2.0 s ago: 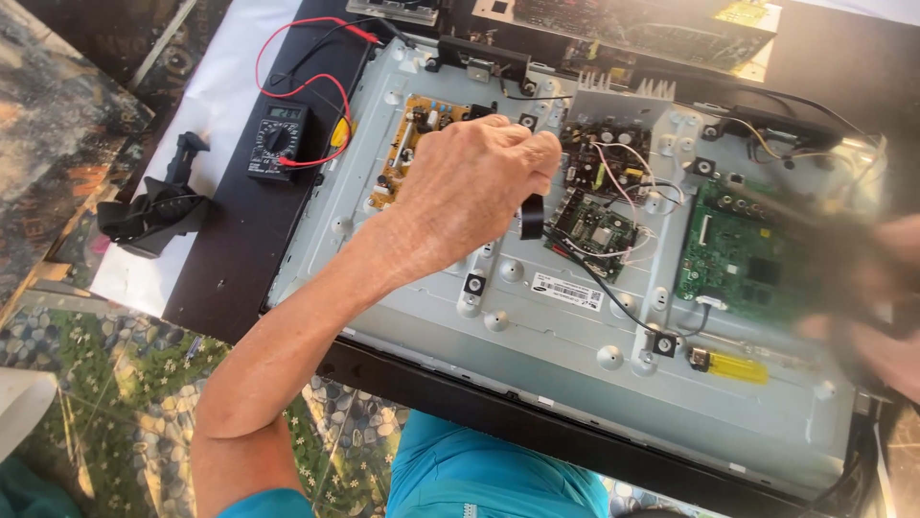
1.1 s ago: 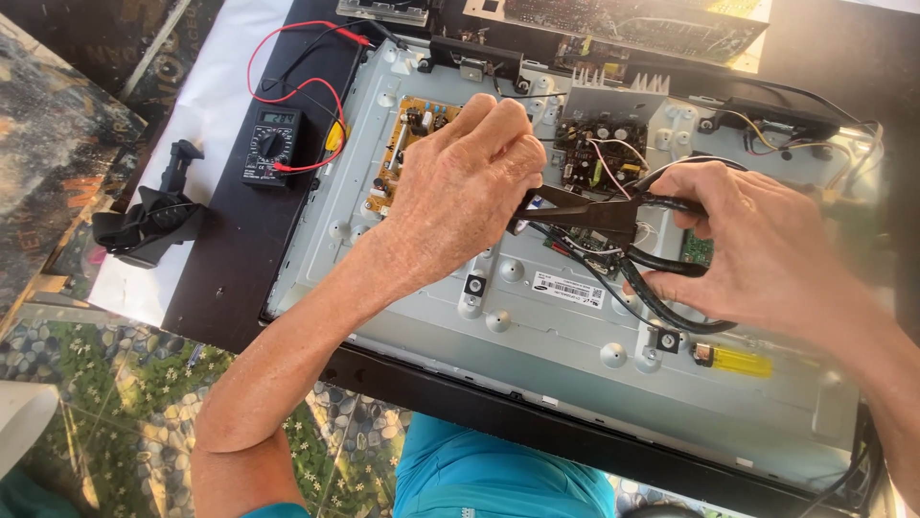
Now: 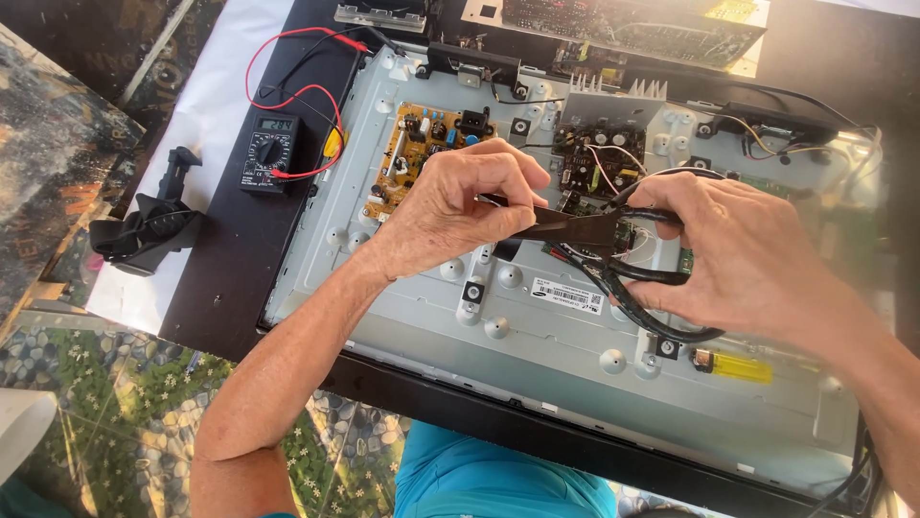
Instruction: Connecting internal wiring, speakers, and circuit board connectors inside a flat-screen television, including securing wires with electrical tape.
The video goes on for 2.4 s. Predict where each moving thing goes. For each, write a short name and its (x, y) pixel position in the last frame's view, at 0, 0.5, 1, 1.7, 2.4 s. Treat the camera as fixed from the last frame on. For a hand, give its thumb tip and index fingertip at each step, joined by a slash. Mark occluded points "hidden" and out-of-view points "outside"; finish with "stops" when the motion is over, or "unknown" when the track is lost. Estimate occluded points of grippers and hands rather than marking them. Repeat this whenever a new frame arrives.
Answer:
black-handled scissors: (604, 233) (602, 234) (605, 239) (611, 246) (617, 256)
roll of black electrical tape: (507, 249) (512, 249) (508, 256) (517, 266) (526, 263)
right hand: (634, 300)/(642, 199) (631, 298)/(643, 201) (632, 293)/(646, 208) (639, 308)/(650, 215) (643, 300)/(655, 228)

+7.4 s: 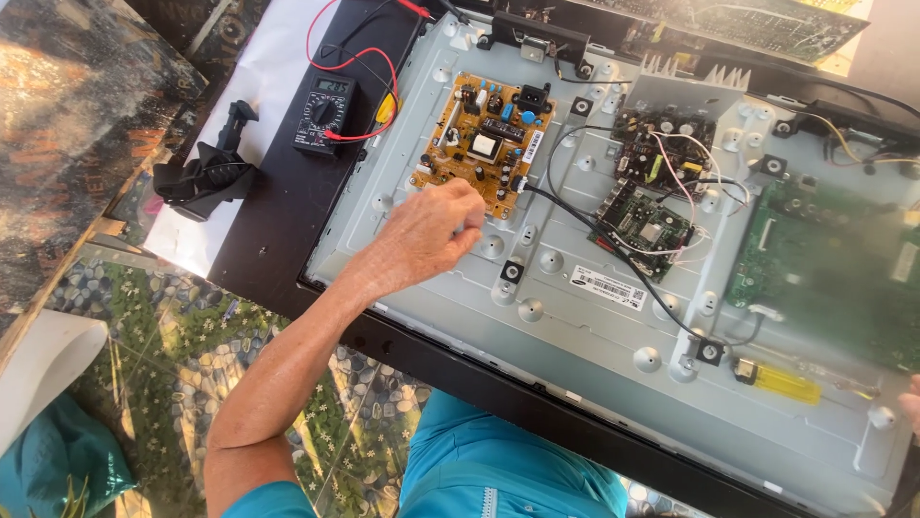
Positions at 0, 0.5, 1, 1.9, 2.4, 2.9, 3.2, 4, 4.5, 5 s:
short strip of black tape: hidden (587, 260) (639, 255) (808, 197) (792, 237) (706, 336) (737, 330) (741, 270) (761, 246) (768, 239)
thin white wire: (676, 155) (676, 155) (676, 155) (680, 175) (678, 162) (678, 162) (678, 162) (688, 151) (669, 153) (671, 142)
left hand: (473, 229)/(470, 234) (571, 251)/(576, 257) (626, 242)/(629, 248) (697, 184)/(721, 173) (660, 180)/(680, 176) (598, 227)/(615, 228) (628, 232)/(626, 230) (690, 109)/(714, 108) (636, 153)/(648, 170) (699, 176)/(681, 190)

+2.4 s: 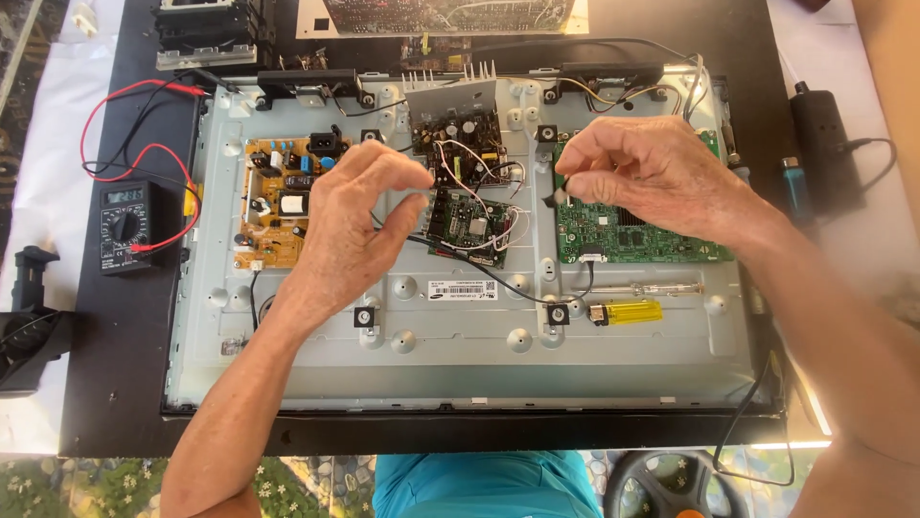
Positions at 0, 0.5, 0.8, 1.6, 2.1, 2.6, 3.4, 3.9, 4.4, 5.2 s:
short strip of black tape: (553, 199) (530, 309) (553, 292) (531, 241) (534, 215) (534, 209) (530, 171) (513, 182) (522, 282) (540, 228)
thin white wire: (457, 161) (457, 161) (457, 161) (443, 156) (447, 156) (443, 147) (428, 145) (427, 145) (434, 158) (448, 114)
thin black wire: (509, 165) (509, 165) (509, 165) (496, 165) (496, 164) (489, 167) (499, 160) (491, 171) (510, 153) (510, 153)
left hand: (419, 195)/(428, 187) (415, 246)/(427, 241) (445, 238)/(441, 238) (408, 127)/(419, 122) (409, 171)/(427, 181) (465, 173)/(466, 187) (434, 189)/(436, 199) (432, 170)/(440, 177) (442, 169)/(446, 180) (425, 205)/(431, 192)
right hand: (571, 187)/(565, 181) (527, 299)/(509, 267) (562, 283)/(540, 254) (542, 234)/(510, 190) (547, 205)/(508, 158) (536, 201)/(505, 162) (546, 163)/(509, 137) (531, 174)/(499, 158) (528, 268)/(508, 250) (540, 220)/(509, 198)

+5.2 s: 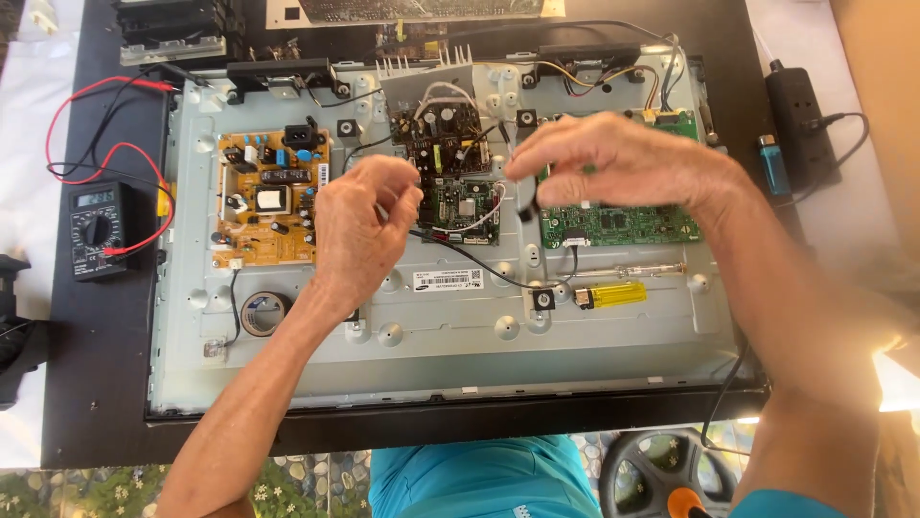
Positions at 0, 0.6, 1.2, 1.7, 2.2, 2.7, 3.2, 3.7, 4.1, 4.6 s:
short strip of black tape: (528, 210) (625, 130) (514, 57) (501, 58) (492, 62) (490, 67) (493, 61) (511, 56) (500, 69) (490, 75)
thin white wire: (431, 98) (466, 159) (438, 175) (449, 166) (438, 175) (434, 178) (435, 170) (441, 179) (438, 180) (448, 181)
thin black wire: (489, 132) (489, 132) (502, 123) (481, 128) (470, 126) (460, 129) (459, 131) (458, 134) (457, 136) (454, 141)
left hand: (411, 192)/(417, 178) (420, 157)/(473, 140) (419, 169)/(435, 164) (435, 150)/(455, 146) (440, 175)/(432, 174) (442, 131)/(436, 147) (442, 120)/(432, 129) (443, 115)/(436, 129) (439, 130)/(434, 138) (439, 144)/(437, 145)
right hand: (528, 202)/(496, 182) (640, 129)/(608, 102) (536, 50)/(529, 99) (514, 59)/(484, 104) (503, 64)/(473, 93) (498, 67)/(472, 88) (499, 70)/(474, 85) (516, 66)/(491, 83) (509, 72)/(490, 92) (500, 77)/(498, 103)

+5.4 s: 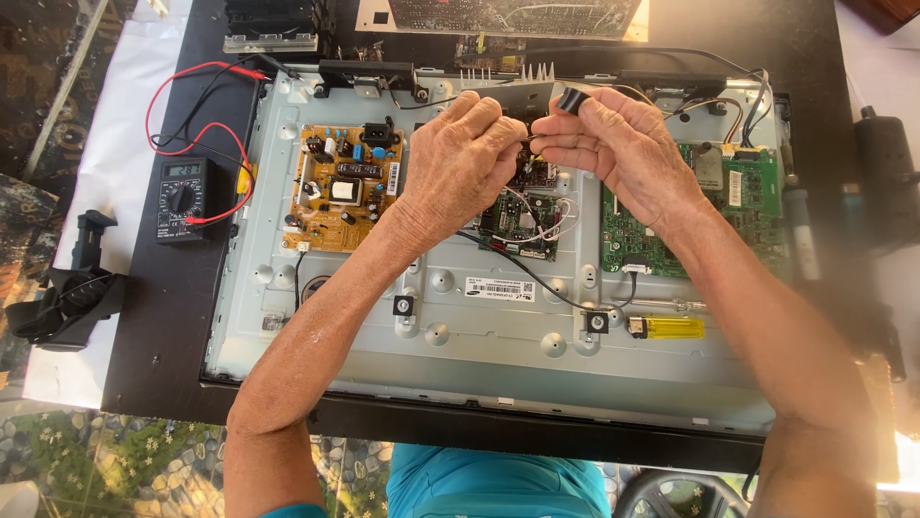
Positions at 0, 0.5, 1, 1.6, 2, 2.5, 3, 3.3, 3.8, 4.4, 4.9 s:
short strip of black tape: (571, 101) (555, 131) (554, 129) (550, 130) (533, 132) (530, 143) (528, 146) (529, 149) hidden hidden hidden
left hand: (512, 131)/(516, 135) (500, 130)/(505, 137) (499, 143)/(507, 145) (494, 152)/(508, 157) (491, 150)/(508, 158) (496, 146)/(505, 158) (495, 153)/(507, 161) (504, 148)/(511, 156) (513, 153)/(519, 151) (528, 136)/(526, 134) (532, 143)/(526, 147)
right hand: (582, 104)/(554, 111) (570, 127)/(551, 115) (568, 124)/(545, 122) (562, 125)/(539, 123) (540, 124)/(531, 131) (549, 133)/(533, 151) (550, 137)/(534, 161) (549, 138)/(536, 164) (545, 152)/(535, 174) (552, 147)/(540, 145) (548, 176)/(537, 156)

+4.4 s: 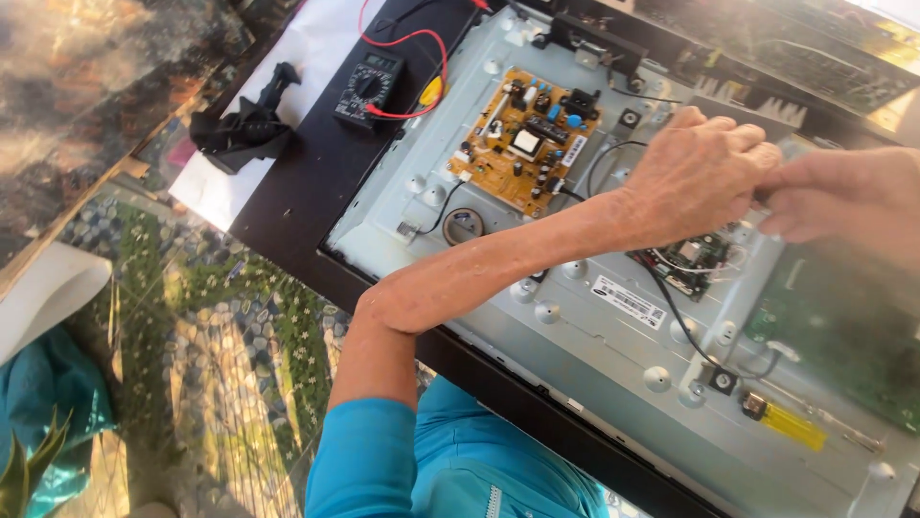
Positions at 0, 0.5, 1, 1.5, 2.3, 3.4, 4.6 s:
thin white wire: hidden hidden (719, 223) (713, 233) (729, 188) (767, 187) (743, 190)
thin black wire: hidden hidden (752, 211) (753, 211) (764, 195) (777, 184) (768, 199)
left hand: (762, 175)/(755, 172) (764, 183)/(753, 185) (736, 182)/(741, 205) (749, 196)/(748, 206) (750, 186)/(757, 193) (791, 187)/(788, 205) (768, 188)/(745, 212)
right hand: (773, 197)/(754, 189) (772, 224)/(768, 199) (749, 226)/(770, 207) (747, 225)/(767, 210) (723, 222)/(773, 188) (770, 193)/(744, 189) (764, 196)/(753, 215)

